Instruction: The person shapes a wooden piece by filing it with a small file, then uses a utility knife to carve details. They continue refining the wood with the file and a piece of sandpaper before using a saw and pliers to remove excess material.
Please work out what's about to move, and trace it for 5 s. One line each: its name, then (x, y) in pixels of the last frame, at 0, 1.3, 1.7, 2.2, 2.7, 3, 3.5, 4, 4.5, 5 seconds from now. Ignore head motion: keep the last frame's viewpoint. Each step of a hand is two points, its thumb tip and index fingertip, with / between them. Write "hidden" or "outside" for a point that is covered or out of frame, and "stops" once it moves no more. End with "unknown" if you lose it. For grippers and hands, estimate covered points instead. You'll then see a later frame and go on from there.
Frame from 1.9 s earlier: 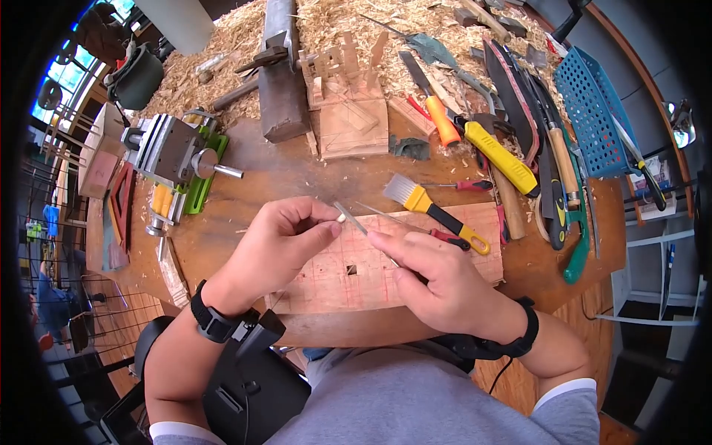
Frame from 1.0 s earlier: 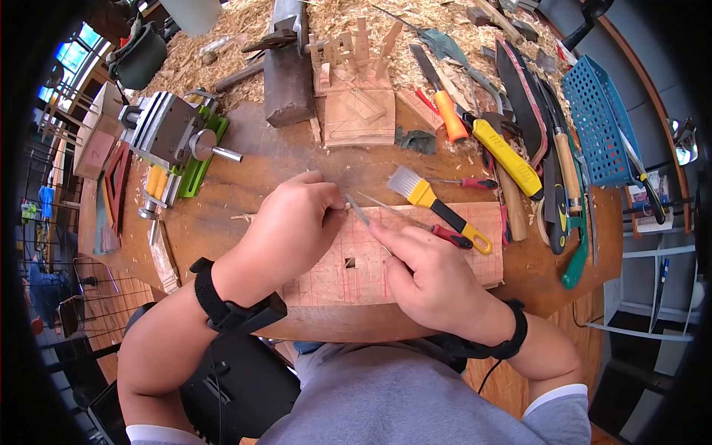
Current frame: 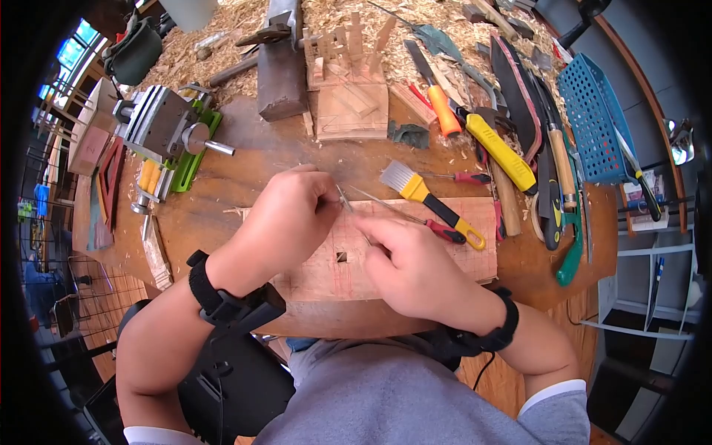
small flat metal file with red handle: (363, 228) (363, 239) (365, 230) (356, 226) (357, 230) (359, 231) (370, 230) (360, 225) (357, 226) (355, 212)

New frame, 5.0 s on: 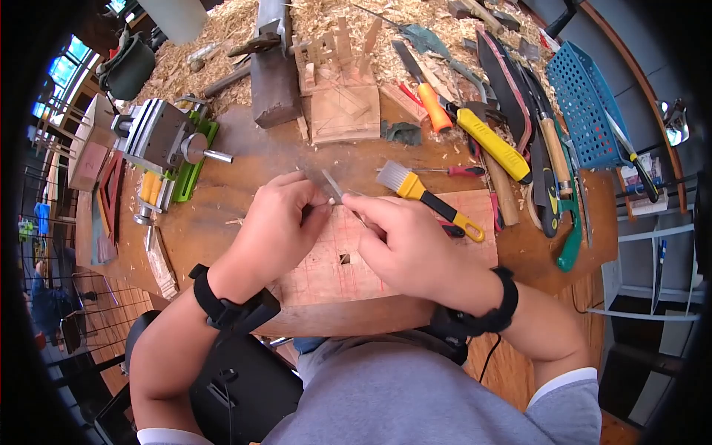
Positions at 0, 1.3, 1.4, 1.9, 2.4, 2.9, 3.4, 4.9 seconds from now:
small flat metal file with red handle: (353, 210) (355, 235) (357, 236) (354, 235) (362, 239) (357, 244) (369, 235) (354, 239)
left hand: (322, 209)/(315, 206) (326, 220)/(317, 218) (326, 219)/(318, 218) (325, 220)/(319, 218) (324, 223)/(318, 220) (324, 222)/(321, 217) (321, 226)/(319, 218) (320, 219)/(316, 214)
right hand: (370, 237)/(350, 205) (373, 263)/(353, 233) (375, 264)/(354, 234) (371, 265)/(352, 237) (377, 262)/(354, 230) (366, 272)/(351, 241) (380, 258)/(361, 227) (370, 265)/(351, 236)

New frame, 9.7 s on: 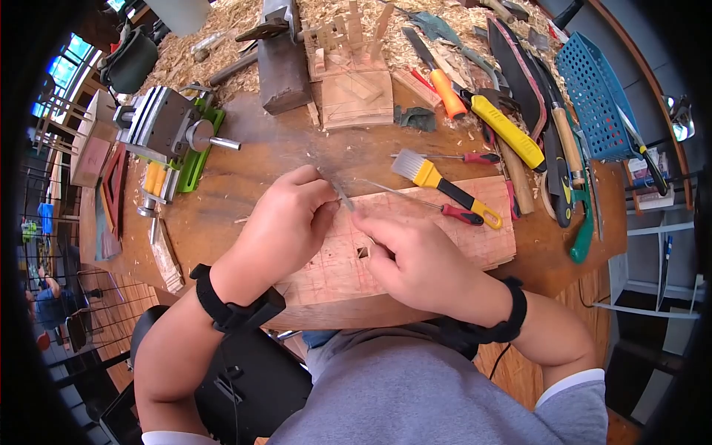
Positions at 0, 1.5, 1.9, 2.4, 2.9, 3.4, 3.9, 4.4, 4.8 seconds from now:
small flat metal file with red handle: (364, 224) (370, 230) (378, 233) (374, 232) (374, 230) (396, 234) (392, 216) (393, 229) (386, 215)
left hand: (331, 207)/(332, 201) (337, 214)/(334, 210) (339, 213)/(334, 212) (340, 213)/(337, 211) (339, 213)/(339, 209) (336, 224)/(338, 219) (348, 217)/(360, 214) (343, 219)/(341, 211) (344, 203)/(341, 200)
right hand: (380, 251)/(360, 220) (388, 258)/(369, 225) (390, 255)/(371, 224) (392, 258)/(371, 228) (389, 256)/(368, 232) (411, 257)/(386, 225) (419, 246)/(397, 202) (404, 245)/(386, 223) (396, 229)/(380, 209)

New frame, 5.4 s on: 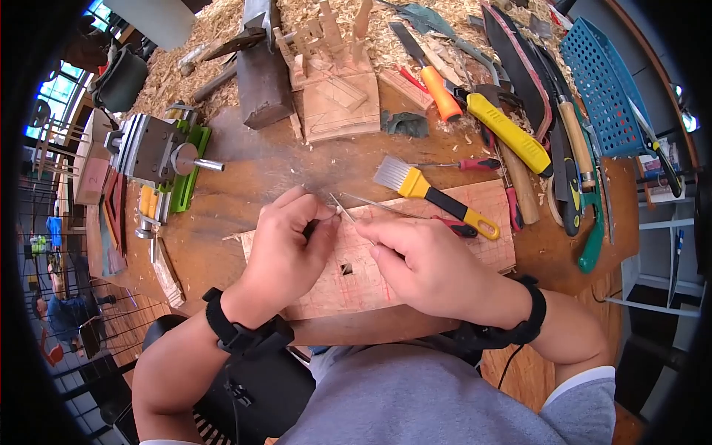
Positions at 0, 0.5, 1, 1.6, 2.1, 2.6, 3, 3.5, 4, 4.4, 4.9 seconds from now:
small flat metal file with red handle: (364, 233) (365, 228) (364, 233) (370, 237) (368, 237) (371, 238) (379, 242) (380, 245) (382, 250) (378, 244) (378, 251)
right hand: (381, 253)/(361, 230) (383, 240)/(360, 223) (378, 248)/(359, 230) (380, 254)/(362, 237) (381, 255)/(361, 235) (385, 253)/(365, 236) (387, 253)/(363, 234) (387, 255)/(367, 242) (400, 266)/(383, 246) (392, 263)/(373, 239) (390, 262)/(370, 239)

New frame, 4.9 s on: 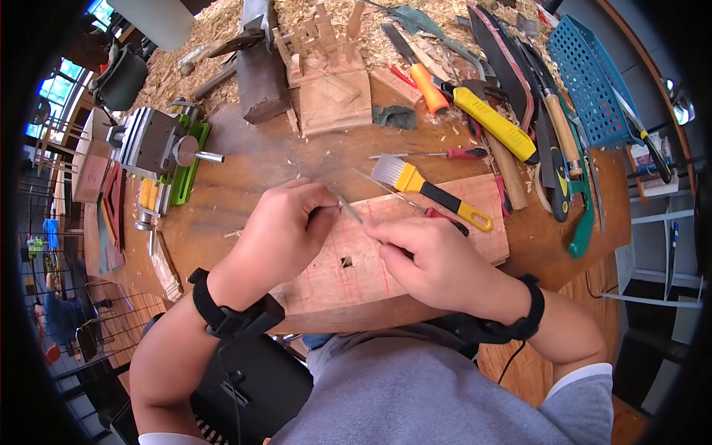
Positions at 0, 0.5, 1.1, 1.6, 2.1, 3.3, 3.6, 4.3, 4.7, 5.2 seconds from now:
small flat metal file with red handle: (372, 234) (371, 230) (365, 220) (381, 238) (380, 236) (361, 236) (361, 231) (375, 238) (383, 228) (390, 247)
small pale wooden piece: (338, 205) (339, 203) (339, 204) (343, 209) (342, 209) (340, 208) (341, 207) (342, 209) (342, 213) (347, 222)
left hand: (329, 212)/(327, 208) (328, 210)/(326, 205) (328, 212)/(326, 206) (334, 218)/(333, 211) (334, 216)/(327, 217) (332, 216)/(328, 213) (332, 215)/(328, 213) (333, 217)/(328, 216) (330, 223)/(330, 216) (336, 229)/(333, 220)
right hand: (383, 244)/(364, 222) (379, 245)/(362, 223) (373, 232)/(355, 212) (395, 257)/(380, 235) (391, 248)/(372, 229) (370, 253)/(355, 229) (372, 251)/(358, 231) (382, 253)/(366, 234) (390, 239)/(374, 219) (405, 269)/(384, 242)

